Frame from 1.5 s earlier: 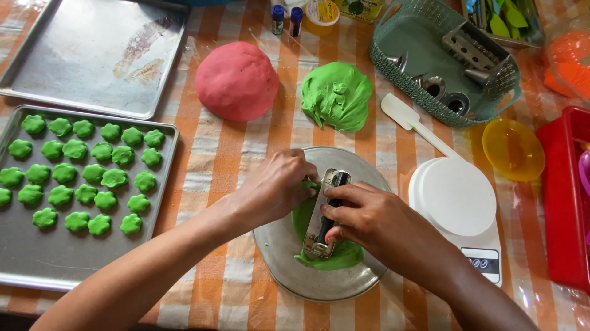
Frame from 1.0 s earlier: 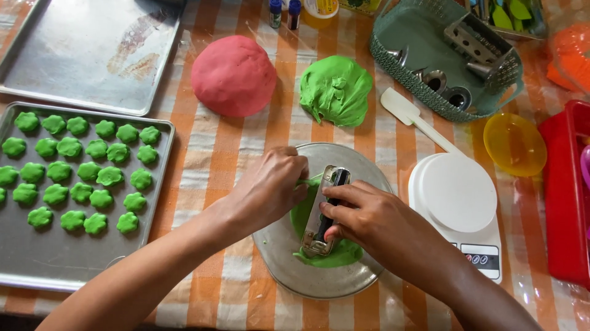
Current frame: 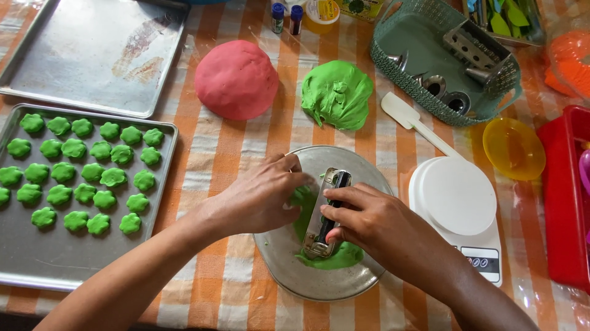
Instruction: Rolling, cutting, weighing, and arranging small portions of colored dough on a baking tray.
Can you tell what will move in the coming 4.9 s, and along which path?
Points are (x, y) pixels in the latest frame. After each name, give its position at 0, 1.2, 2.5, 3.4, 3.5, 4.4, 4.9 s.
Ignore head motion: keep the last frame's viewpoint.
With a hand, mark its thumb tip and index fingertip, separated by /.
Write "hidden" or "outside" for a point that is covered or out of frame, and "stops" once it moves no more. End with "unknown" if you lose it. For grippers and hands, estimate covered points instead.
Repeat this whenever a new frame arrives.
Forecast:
metal cutter with black handle: (327, 212) (328, 212) (333, 210) (341, 201) (340, 211) stops
small lump of green dough: (323, 248) (323, 254) (340, 255) (368, 256) (369, 220) (332, 200) (329, 215)
left hand: (295, 210)/(315, 186) (279, 240)/(286, 235) (343, 297)/(356, 284) (336, 235)/(347, 205) (350, 232)/(353, 166) (315, 148)/(349, 115) (301, 136)/(349, 118)
right hand: (329, 237)/(322, 212) (330, 235)/(322, 210) (344, 233)/(325, 200) (371, 284)/(370, 255) (370, 244)/(373, 203) (339, 241)/(347, 147) (324, 246)/(327, 173)

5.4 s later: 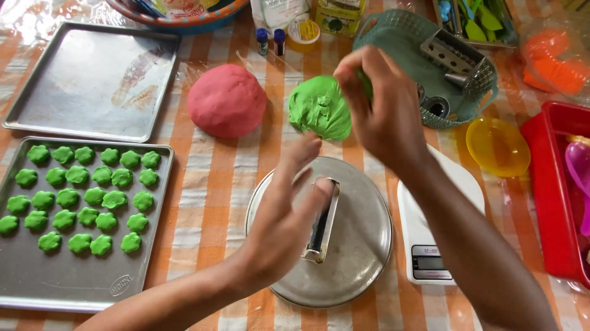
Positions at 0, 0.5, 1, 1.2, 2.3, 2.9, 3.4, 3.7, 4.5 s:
metal cutter with black handle: (322, 221) (322, 221) (322, 221) (322, 221) (322, 214) (323, 215) (322, 211) (316, 208) (312, 186)
small lump of green dough: (363, 85) (342, 89) (329, 92) stops
left hand: (326, 182)/(317, 138) (335, 231)/(337, 177) (295, 205)/(299, 165) (296, 209)/(299, 164) (297, 216)/(301, 165) (301, 216)/(300, 167) (306, 216)/(300, 165) (295, 223)/(300, 165) (309, 199)/(303, 182)
right hand: (340, 72)/(345, 83) (322, 93)/(323, 69) (342, 199)/(319, 189) (343, 220)/(315, 201) (335, 203)/(327, 209) (336, 201)/(323, 206) (328, 203)/(317, 195) (325, 197)/(314, 189) (349, 200)/(347, 186)

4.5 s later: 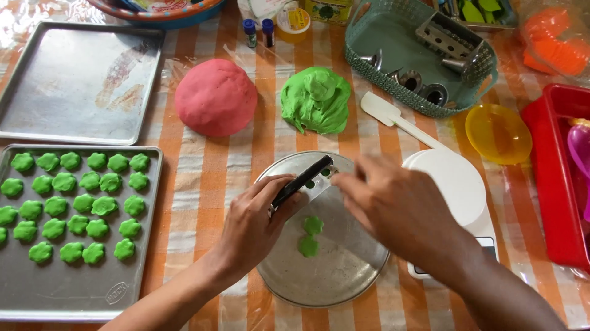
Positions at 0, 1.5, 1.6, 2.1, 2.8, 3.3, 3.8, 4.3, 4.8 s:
metal cutter with black handle: (302, 187) (306, 187) (305, 183) (304, 187) (308, 187) (308, 181) (298, 175) (304, 177) (294, 176)
left hand: (302, 198)/(296, 181) (303, 194)/(303, 181) (301, 193)/(299, 179) (301, 194)/(298, 182) (310, 203)/(300, 187) (301, 188)/(299, 178) (291, 179)/(291, 176) (295, 182)/(294, 177) (286, 178)/(285, 175)
right hand: (344, 196)/(341, 182) (320, 202)/(326, 204) (324, 197)/(325, 196) (344, 197)/(337, 181) (340, 197)/(353, 203) (350, 184)/(348, 180) (349, 186)/(347, 170) (334, 182)/(329, 151) (338, 177)/(330, 164)

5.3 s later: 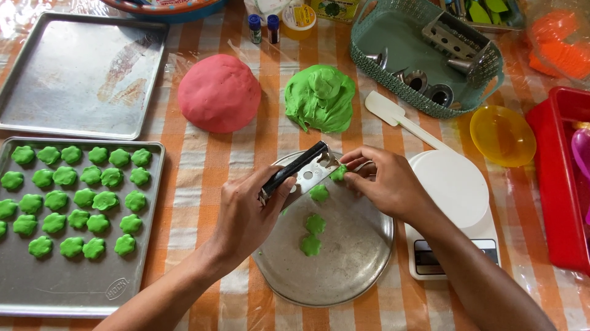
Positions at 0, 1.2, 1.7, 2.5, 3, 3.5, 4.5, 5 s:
metal cutter with black handle: (299, 175) (303, 178) (304, 180) (300, 181) (280, 164) (291, 172) (444, 55) (434, 56)
left hand: (289, 179)/(289, 175) (293, 183)/(291, 178) (303, 186)/(297, 178) (288, 190)/(289, 178) (266, 174)/(270, 169) (286, 177)/(283, 170) (305, 198)/(305, 175) (303, 198)/(304, 182)
right hand: (348, 177)/(342, 160) (357, 182)/(355, 181) (329, 196)/(327, 185) (289, 223)/(291, 231) (331, 141)/(335, 132) (336, 111)/(323, 93) (466, 60)/(481, 40) (445, 61)/(452, 45)

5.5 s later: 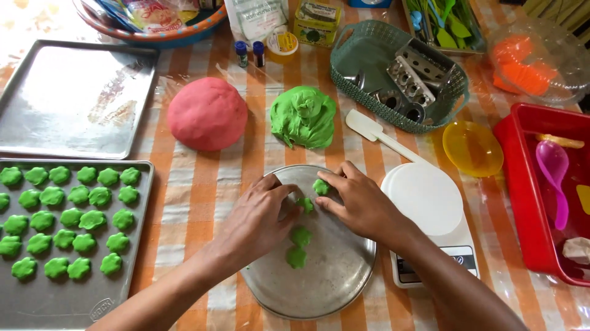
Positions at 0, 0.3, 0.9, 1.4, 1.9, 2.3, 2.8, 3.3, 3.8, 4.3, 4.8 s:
green dough flower: (321, 187) (321, 188) (317, 186) (310, 191) (124, 252) outside outside outside stops
green dough flower: (305, 205) (301, 204) (301, 204) (295, 201) (60, 250) outside outside outside stops
green dough flower: (301, 236) (301, 236) (301, 236) (301, 236) (301, 236) (301, 236) (301, 236) (301, 236) (301, 236) (301, 239) (303, 224)
left hand: (300, 213)/(297, 192) (306, 214)/(302, 200) (302, 212)/(306, 202) (296, 207)/(299, 194) (53, 271)/(48, 249) outside outside (105, 238)/(102, 235) (291, 272)/(277, 249) (304, 272)/(286, 258) (299, 267)/(293, 252)
right hand: (320, 200)/(318, 177) (319, 201)/(317, 181) (317, 191)/(314, 180) (312, 191)/(306, 181) (115, 262)/(110, 249) outside outside (101, 208)/(114, 210) (298, 247)/(283, 220) (303, 252)/(300, 240) (304, 231)/(297, 221)

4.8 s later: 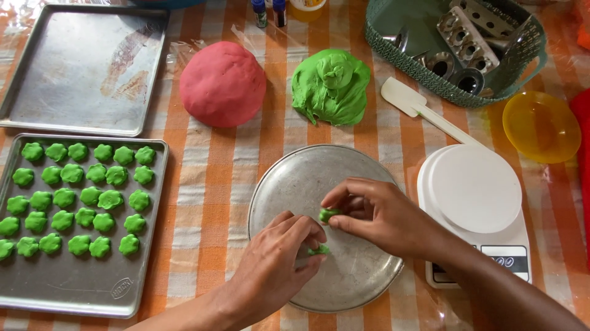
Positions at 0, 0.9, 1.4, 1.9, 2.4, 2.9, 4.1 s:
green dough flower: (328, 214) (332, 197) (331, 196) (309, 206) (111, 271) (114, 274) (119, 275)
green dough flower: (319, 249) (304, 205) (301, 205) (271, 225) (71, 276) (85, 272) (88, 277)
left hand: (322, 260)/(316, 245) (269, 184)/(288, 177) (283, 191)/(289, 179) (277, 222)/(282, 214) (91, 280)/(81, 249) (96, 277)/(95, 245) (304, 232)/(298, 215)
right hand: (330, 224)/(322, 212) (349, 175)/(331, 177) (349, 175)/(329, 175) (314, 213)/(306, 198) (105, 282)/(99, 274) (117, 278)/(109, 273) (329, 213)/(328, 196)

